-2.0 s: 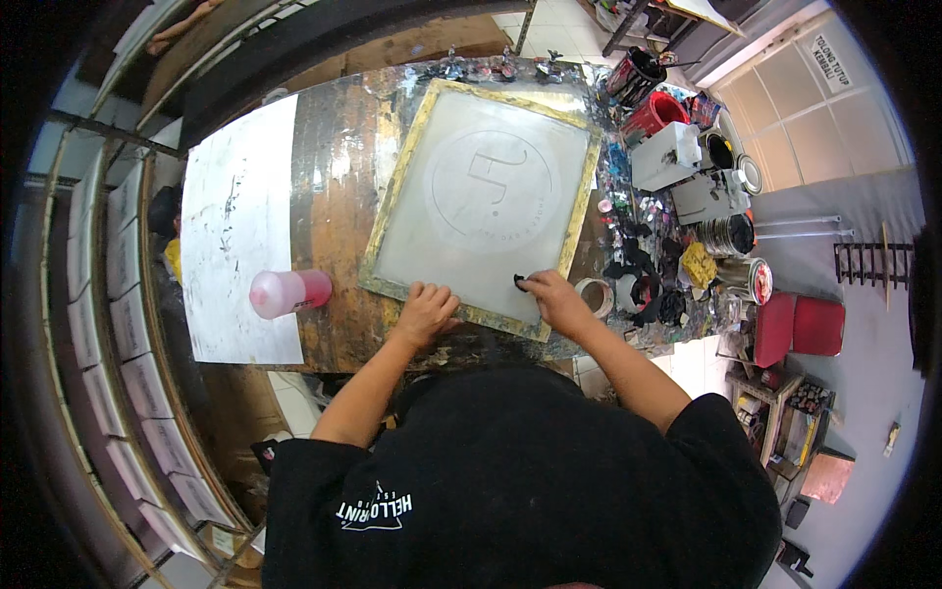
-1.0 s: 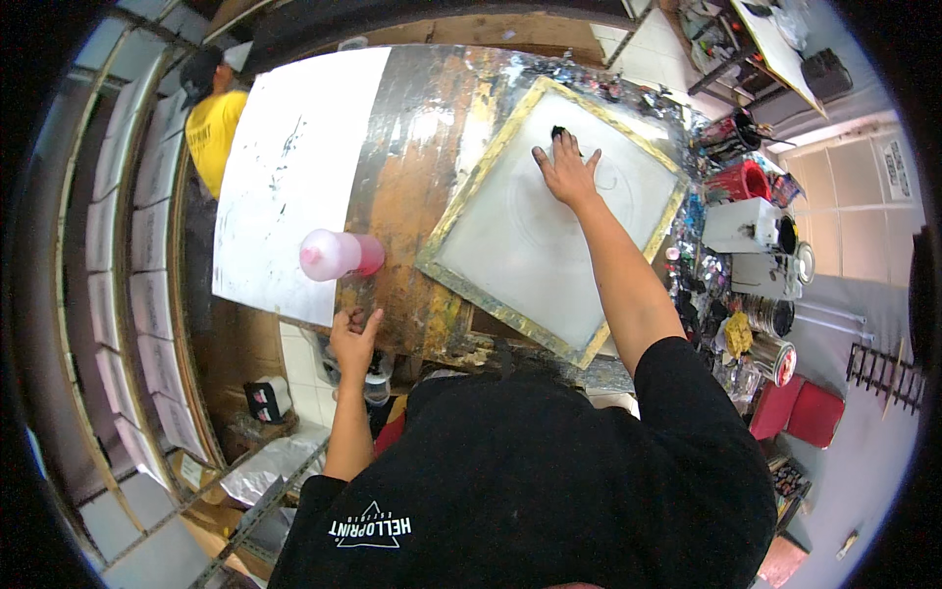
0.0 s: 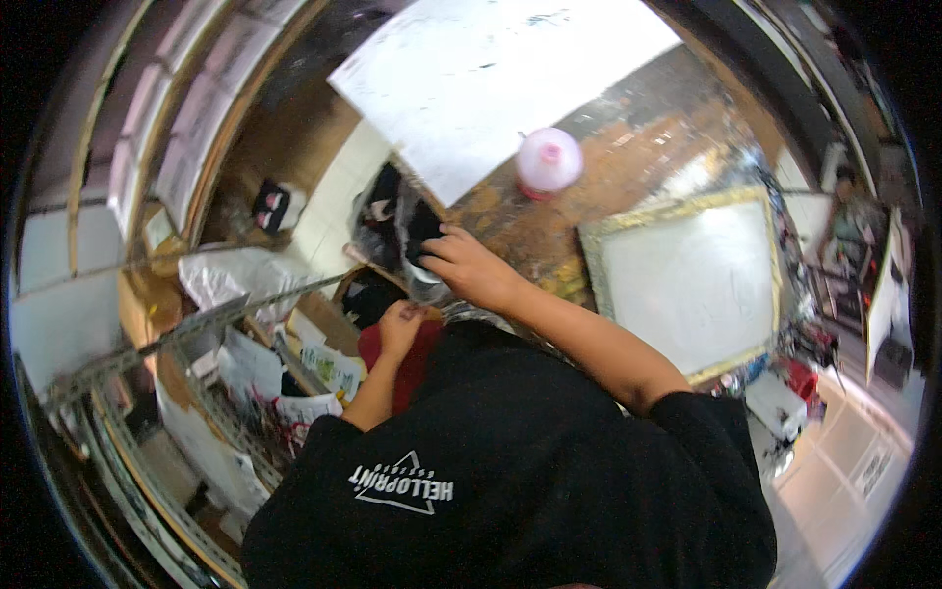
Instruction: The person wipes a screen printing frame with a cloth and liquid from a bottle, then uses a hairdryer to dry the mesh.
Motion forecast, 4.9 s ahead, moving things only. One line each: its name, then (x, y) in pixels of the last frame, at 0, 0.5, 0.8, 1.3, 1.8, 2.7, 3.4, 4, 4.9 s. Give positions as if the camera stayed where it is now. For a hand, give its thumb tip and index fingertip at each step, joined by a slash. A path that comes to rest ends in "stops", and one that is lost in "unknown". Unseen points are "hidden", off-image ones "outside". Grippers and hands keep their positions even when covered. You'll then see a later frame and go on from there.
plastic bottle of pink liquid: (548, 163) (548, 163) (538, 164) (564, 192) (678, 382) (659, 503) (641, 548) (615, 580) (630, 578)
small white bottle cap: (728, 378) (728, 378) (728, 378) (728, 378) (726, 410) (674, 547) (645, 576) outside outside
left hand: (425, 309)/(415, 309) (518, 215)/(471, 155) (544, 171)/(505, 127) (561, 190)/(526, 137) (641, 393)/(661, 345) (626, 494)/(676, 481) (615, 533)/(658, 529) (597, 564)/(630, 565) (617, 565)/(639, 568)
right hand: (453, 279)/(430, 262) (645, 346)/(654, 327) (672, 427)/(685, 422) (708, 409)/(726, 409) (719, 408)/(728, 403) (656, 544)/(680, 537) (632, 576)/(645, 572) outside outside

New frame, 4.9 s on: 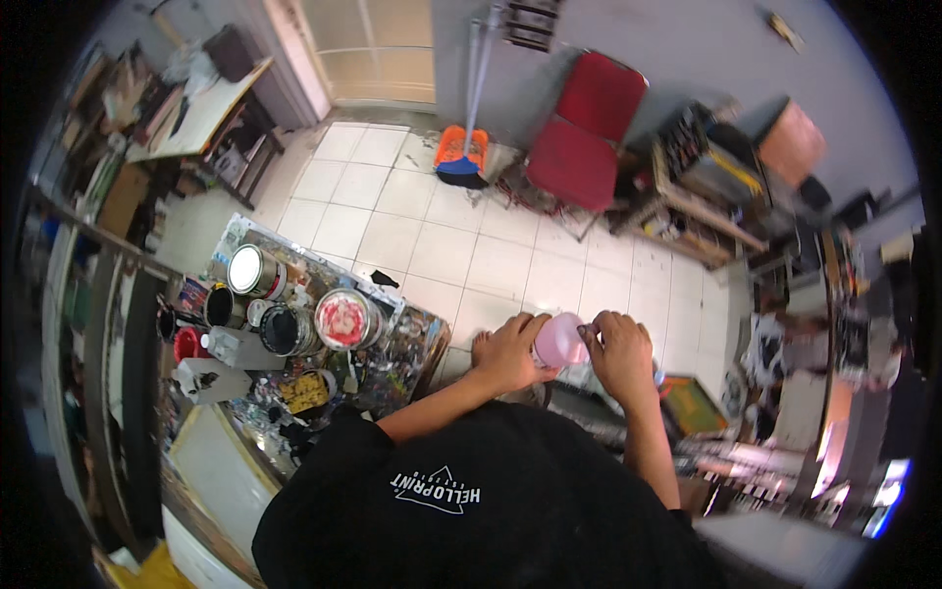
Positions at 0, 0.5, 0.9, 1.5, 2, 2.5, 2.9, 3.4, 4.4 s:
plastic bottle of pink liquid: (558, 342) (524, 218) (535, 170) (456, 108) (320, 85) (281, 101) (226, 140) (158, 179) (142, 178)
small white bottle cap: (584, 333) (541, 192) (550, 153) (464, 90) (324, 70) (276, 91) (216, 133) (156, 167) (139, 177)
left hand: (552, 368)/(545, 317) (527, 242)/(506, 200) (543, 198)/(513, 161) (476, 128)/(436, 108) (343, 97)/(298, 92) (254, 160)/(257, 188) (226, 200)/(234, 225) (227, 266)/(243, 278) (145, 245)/(157, 255)
right hand: (585, 331)/(601, 335) (541, 189)/(558, 195) (545, 197)/(543, 142) (467, 122)/(450, 89) (325, 95)/(318, 75) (282, 102)/(275, 92) (227, 136)/(215, 134) (160, 179)/(156, 170) (144, 179)/(140, 175)

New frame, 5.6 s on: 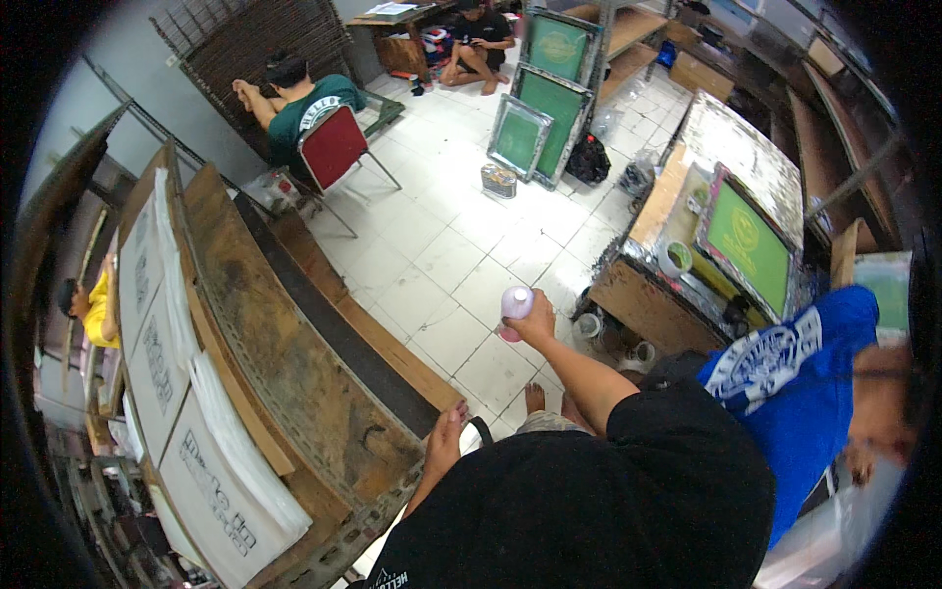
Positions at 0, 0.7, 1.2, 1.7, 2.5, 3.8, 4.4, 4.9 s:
plastic bottle of pink liquid: (515, 311) (520, 219) (498, 140) (460, 79) (423, 42) (404, 81) stops
small white bottle cap: (520, 294) (521, 193) (499, 116) (461, 60) (422, 27) (400, 71) stops
left hand: (450, 413)/(459, 404) (390, 359)/(397, 375) (360, 243)/(358, 257) (375, 193)/(372, 210) unknown
right hand: (507, 321)/(530, 294) (521, 234)/(540, 216) (502, 156)/(520, 145) (466, 93)/(482, 85) (428, 52)/(440, 45) (410, 90)/(414, 83) (411, 94)/(414, 87) (457, 101)/(461, 100)

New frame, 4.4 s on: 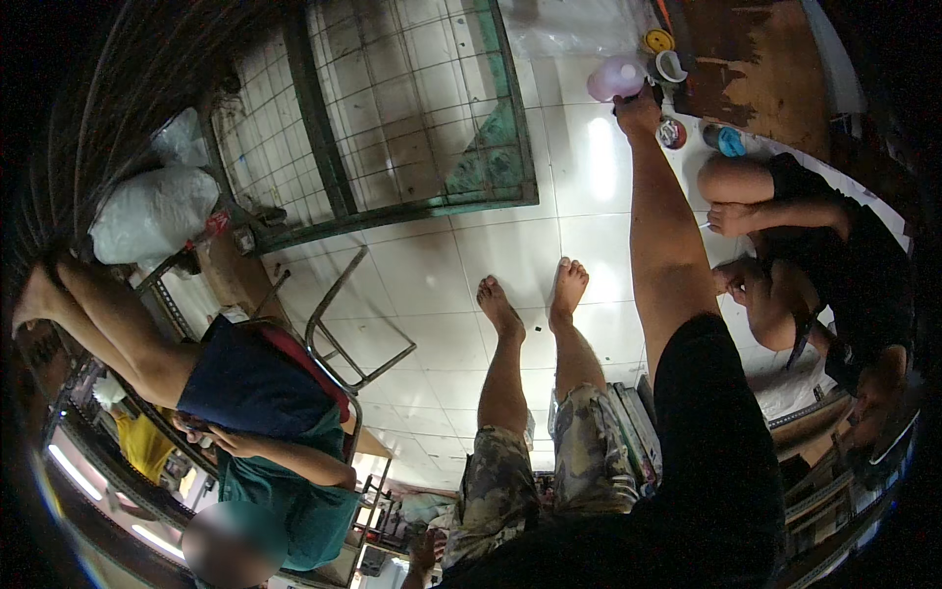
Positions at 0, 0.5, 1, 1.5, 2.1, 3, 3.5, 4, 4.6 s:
left hand: (428, 529)/(436, 532) (439, 515)/(446, 510) (427, 504)/(431, 492) (422, 512)/(427, 501) (438, 514)/(444, 508) (350, 509)/(350, 501) (363, 507)/(363, 497) (413, 516)/(424, 507) (432, 535)/(444, 527)
right hand: (613, 100)/(644, 81) (629, 321)/(648, 296) (643, 318)/(659, 282) (474, 469)/(486, 445) (425, 485)/(424, 476) (419, 488)/(428, 478) (391, 484)/(398, 475) (352, 475)/(351, 463) (342, 493)/(340, 487)

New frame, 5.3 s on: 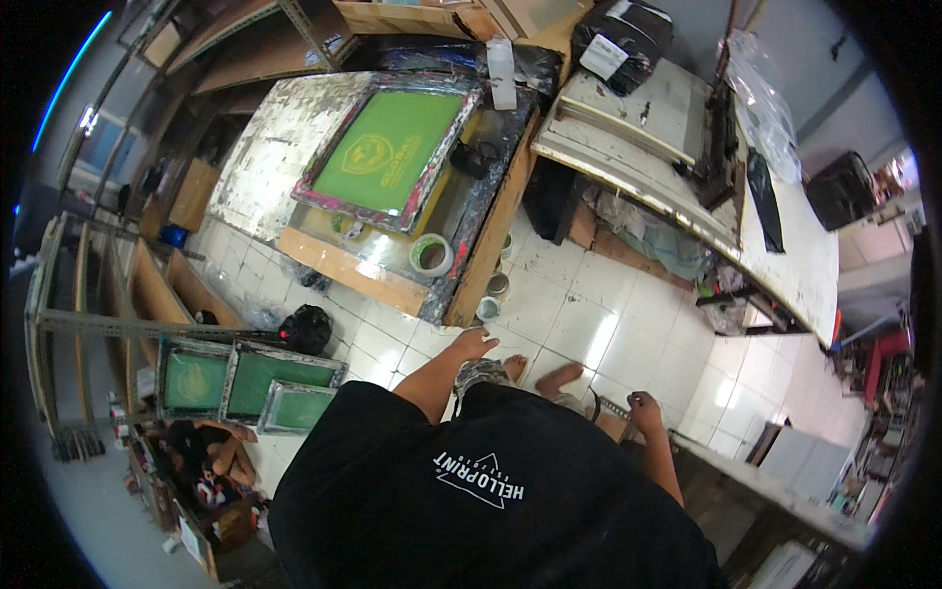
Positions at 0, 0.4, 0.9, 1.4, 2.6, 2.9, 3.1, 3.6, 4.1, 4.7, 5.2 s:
left hand: (499, 342)/(486, 335) (540, 294)/(528, 288) (614, 250)/(600, 251) (728, 272)/(713, 268) (857, 365)/(847, 362) (843, 336)/(837, 327) (851, 344)/(845, 336) (864, 377)/(861, 369) (876, 416)/(874, 410) (859, 469)/(858, 464) (837, 503)/(833, 503)
right hand: (631, 399)/(633, 397) (677, 344)/(680, 347) (721, 375)/(717, 383) (720, 422)/(710, 430) (814, 435)/(808, 439) (836, 424)/(830, 427) (839, 437)/(833, 440) (834, 457)/(828, 462) (847, 472)/(842, 474) (842, 504)/(837, 506) (847, 513)/(842, 515)

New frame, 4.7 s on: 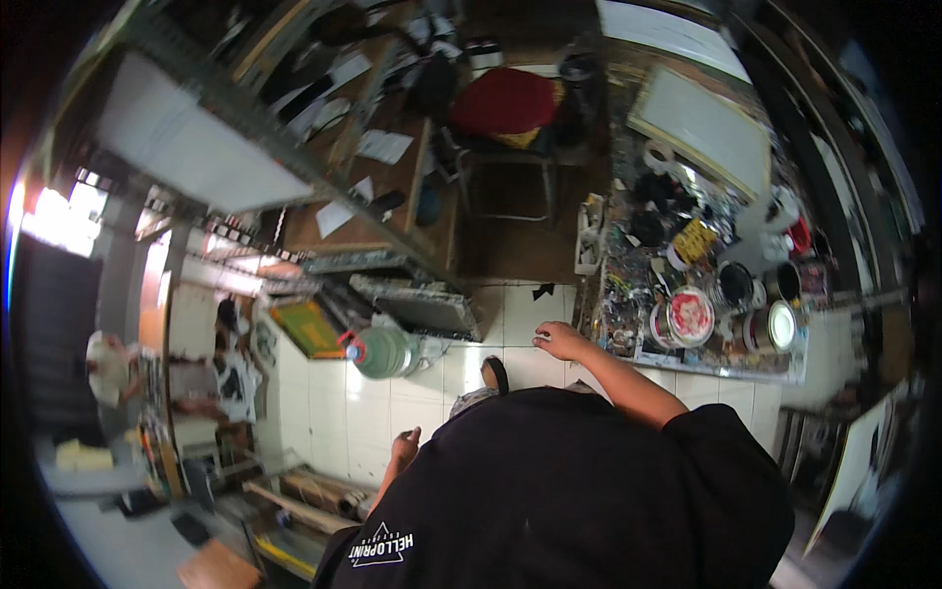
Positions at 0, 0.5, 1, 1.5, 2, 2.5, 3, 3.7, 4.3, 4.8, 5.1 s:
left hand: (415, 432)/(411, 438) (438, 342)/(429, 340) (453, 265)/(443, 270) (483, 188)/(476, 195) (508, 156)/(500, 162) (527, 125)/(517, 127) (510, 101)/(505, 89) (524, 119)/(516, 111) (521, 113)/(512, 106) (522, 117)/(518, 116) (527, 112)/(525, 115)
right hand: (528, 345)/(533, 334) (535, 326)/(541, 318) (566, 245)/(568, 242) (583, 170)/(589, 176) (617, 147)/(623, 155) (639, 126)/(640, 130) (637, 84)/(636, 89) (633, 68)/(636, 72) (603, 80)/(609, 84) (606, 84)/(613, 86) (613, 68)/(619, 75)

